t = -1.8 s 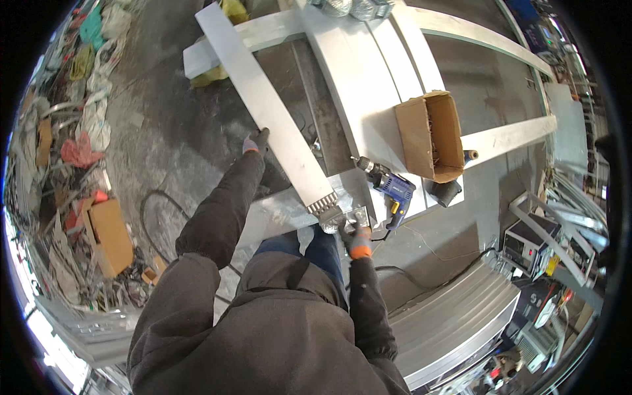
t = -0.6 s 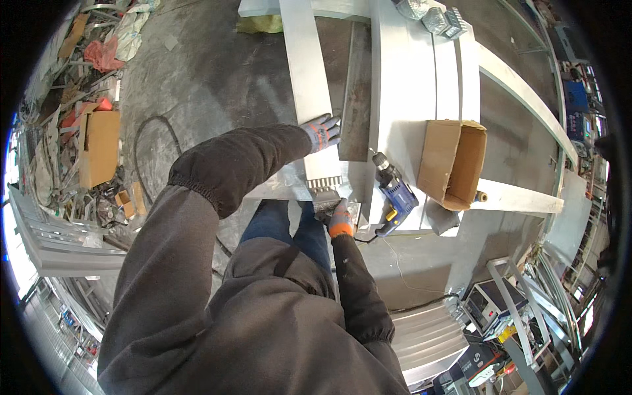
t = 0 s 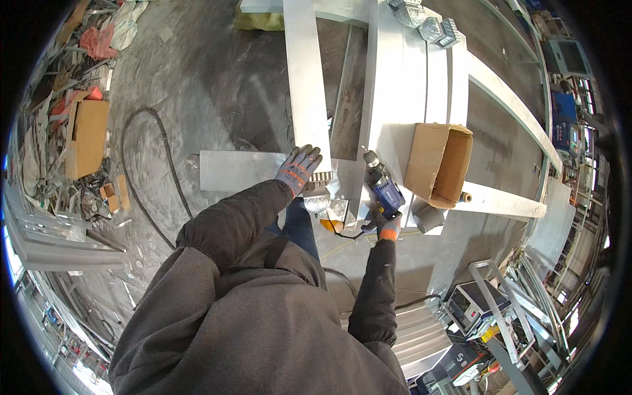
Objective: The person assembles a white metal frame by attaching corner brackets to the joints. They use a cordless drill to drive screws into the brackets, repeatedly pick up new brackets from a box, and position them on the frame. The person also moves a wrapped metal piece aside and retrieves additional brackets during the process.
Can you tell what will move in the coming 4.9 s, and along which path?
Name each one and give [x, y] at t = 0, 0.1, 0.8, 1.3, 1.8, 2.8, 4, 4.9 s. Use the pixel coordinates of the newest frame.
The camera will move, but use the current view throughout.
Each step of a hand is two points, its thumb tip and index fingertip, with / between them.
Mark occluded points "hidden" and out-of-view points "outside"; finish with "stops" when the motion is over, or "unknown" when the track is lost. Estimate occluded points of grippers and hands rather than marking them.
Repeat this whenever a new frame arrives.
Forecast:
blue electric drill: [386, 193] [387, 190] [349, 215] [349, 220] [343, 214] [341, 207] [331, 202] [327, 208]
left hand: [313, 185]/[321, 156] [312, 182]/[320, 155] [313, 184]/[316, 153] [313, 184]/[318, 154] [312, 181]/[319, 155] [319, 195]/[317, 179] [352, 217]/[361, 197] [349, 222]/[356, 201]
right hand: [375, 208]/[389, 210] [374, 207]/[381, 208] [346, 229]/[357, 225] [346, 246]/[362, 241] [342, 242]/[362, 231] [344, 242]/[373, 215] [343, 246]/[361, 221] [342, 249]/[354, 226]

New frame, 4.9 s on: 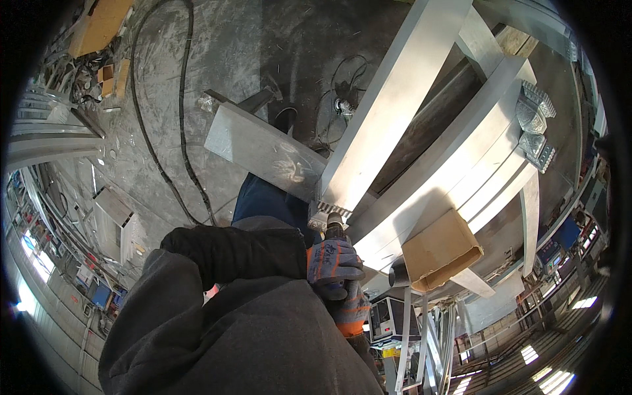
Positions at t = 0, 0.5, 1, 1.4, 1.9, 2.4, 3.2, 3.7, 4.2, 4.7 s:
white metal post with ornamental silver cap: [393, 104] [393, 104] [394, 100] [396, 101] [393, 104] [393, 104] [393, 104] [393, 104] [393, 104] [404, 85]
blue electric drill: [334, 267] [337, 263] [332, 252] [334, 254] [332, 263] [329, 262] [332, 264] [329, 263] [333, 259] [344, 245]
left hand: [346, 295]/[362, 277] [338, 248]/[359, 230] [346, 209]/[353, 208] [345, 202]/[361, 199] [342, 294]/[363, 277] [338, 291]/[357, 271] [339, 294]/[358, 274] [332, 293]/[352, 274] [343, 280]/[358, 258] [320, 223]/[345, 192]
right hand: [325, 293]/[345, 277] [328, 285]/[352, 262] [326, 290]/[342, 279] [320, 276]/[345, 258] [332, 291]/[342, 276] [337, 289]/[341, 276] [337, 289]/[343, 275] [334, 289]/[338, 277] [346, 276]/[344, 258] [352, 262]/[353, 234]

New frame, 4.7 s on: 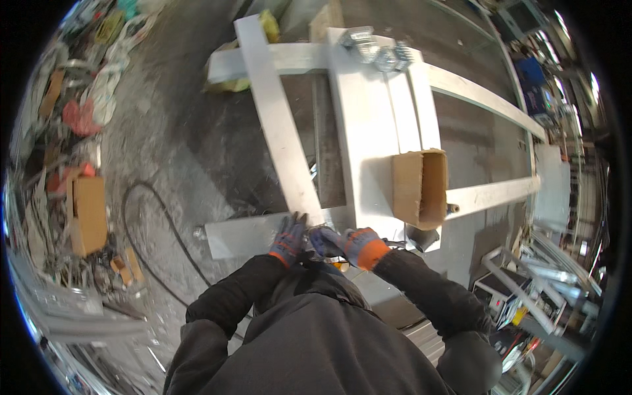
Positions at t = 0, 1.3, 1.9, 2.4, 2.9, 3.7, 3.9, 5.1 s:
blue electric drill: [326, 242] [381, 217] stops
blue and black pneumatic rivet gun: [427, 235] [427, 235] [427, 235] [427, 235] [427, 235] [421, 231] [419, 231] [345, 260]
left hand: [314, 250]/[307, 215] [300, 235]/[295, 205] [299, 224]/[299, 205] [303, 227]/[303, 206] [306, 228]/[307, 206] [301, 238]/[306, 228] [299, 242]/[305, 227] [309, 241]/[316, 225]
right hand: [346, 249]/[326, 230] [389, 225]/[390, 227] [412, 187]/[411, 186] [343, 229]/[341, 225] [317, 228]/[320, 225] [436, 210]/[439, 212] [437, 207]/[436, 208] [332, 256]/[337, 248]

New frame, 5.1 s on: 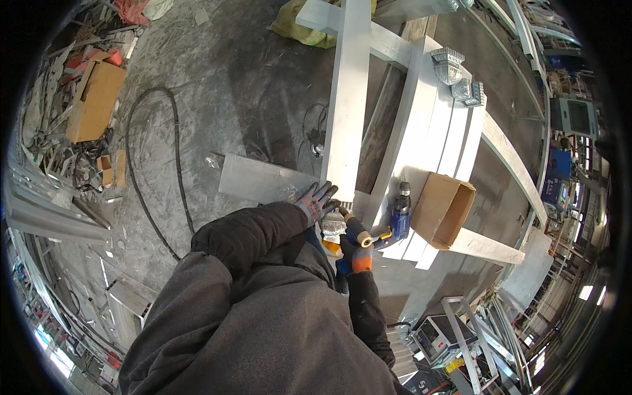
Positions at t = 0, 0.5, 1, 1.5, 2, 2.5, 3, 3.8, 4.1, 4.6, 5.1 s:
blue and black pneumatic rivet gun: [353, 245] [354, 244] [352, 242] [344, 231] [341, 222] [358, 249] [403, 283] [417, 245] [415, 249] [424, 255] [424, 255]
left hand: [325, 212]/[337, 201] [325, 213]/[338, 202] [326, 212]/[339, 200] [323, 211]/[337, 198] [319, 212]/[338, 195] [316, 217]/[320, 213] [293, 203]/[286, 206] [168, 188]/[157, 185] [205, 145]/[207, 140] [324, 168]/[317, 160] [337, 159]/[326, 150]
right hand: [342, 236]/[348, 230] [345, 236]/[349, 232] [341, 233]/[348, 228] [337, 227]/[342, 220] [336, 221]/[339, 217] [344, 252]/[346, 235] [421, 266]/[421, 267] [434, 237]/[434, 239] [427, 244]/[431, 246] [406, 251]/[408, 248] [316, 235]/[349, 221]

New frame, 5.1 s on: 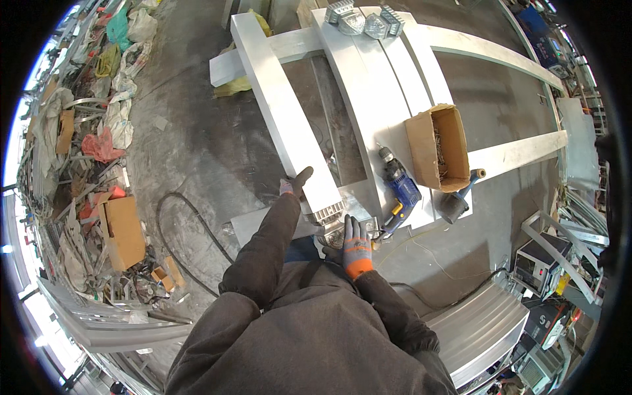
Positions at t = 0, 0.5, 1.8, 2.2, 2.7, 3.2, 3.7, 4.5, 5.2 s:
white metal post with ornamental silver cap: [284, 117] [282, 114] [248, 124] [266, 126] [289, 124] [290, 122] [289, 124] [292, 124] [272, 125]
blue electric drill: [403, 187] [403, 187] [403, 187] [403, 187] [405, 186] [406, 178] [369, 223] [347, 228] [341, 233]
small plastic-wrapped metal block: [369, 228] [369, 228] [369, 228] [334, 212] [355, 220] [355, 220] [355, 220] [355, 220] hidden
left hand: [312, 170]/[305, 167] [287, 149]/[296, 141] [241, 161]/[250, 162] [274, 161]/[276, 164] [318, 190]/[298, 186] [346, 208]/[341, 204] [337, 218]/[329, 219] [327, 216]/[316, 215] [351, 233]/[352, 223]
right hand: [330, 246]/[352, 217] [324, 238]/[343, 208] [317, 188]/[317, 183] [349, 198]/[351, 192] [400, 204]/[409, 203] [412, 198]/[409, 193] [381, 243]/[395, 230] [362, 248]/[374, 225] [373, 265]/[378, 247]

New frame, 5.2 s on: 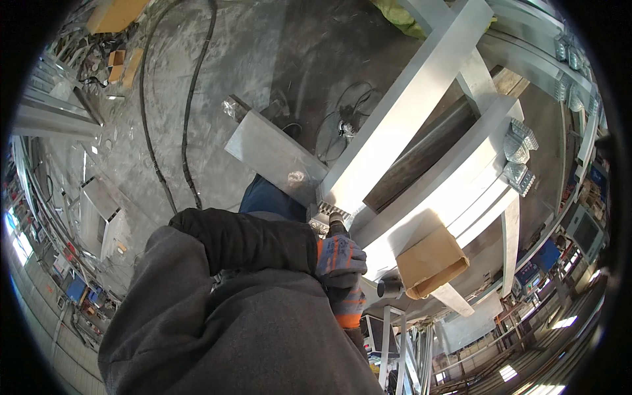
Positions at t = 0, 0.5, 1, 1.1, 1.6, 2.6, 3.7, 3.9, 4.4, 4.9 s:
white metal post with ornamental silver cap: [400, 114] [400, 114] [400, 114] [400, 114] [400, 114] [423, 102] [421, 120] [423, 120] [418, 110] [419, 119]
blue electric drill: [340, 259] [337, 260] [333, 259] [334, 257] [334, 256] [341, 227] [394, 241] [393, 250] stops
left hand: [354, 282]/[361, 273] [353, 283]/[361, 270] [348, 281]/[357, 268] [349, 281]/[357, 268] [346, 281]/[357, 267] [351, 146]/[352, 153] [322, 194]/[351, 167] [319, 195]/[349, 166] [323, 176]/[349, 162] [328, 184]/[353, 172]
right hand: [325, 287]/[338, 275] [322, 292]/[338, 278] [325, 287]/[339, 272] [325, 286]/[340, 270] [329, 284]/[337, 267] [346, 232]/[346, 210] [383, 248]/[374, 241] [380, 261]/[381, 260] [421, 239]/[422, 233] [419, 240]/[420, 234]

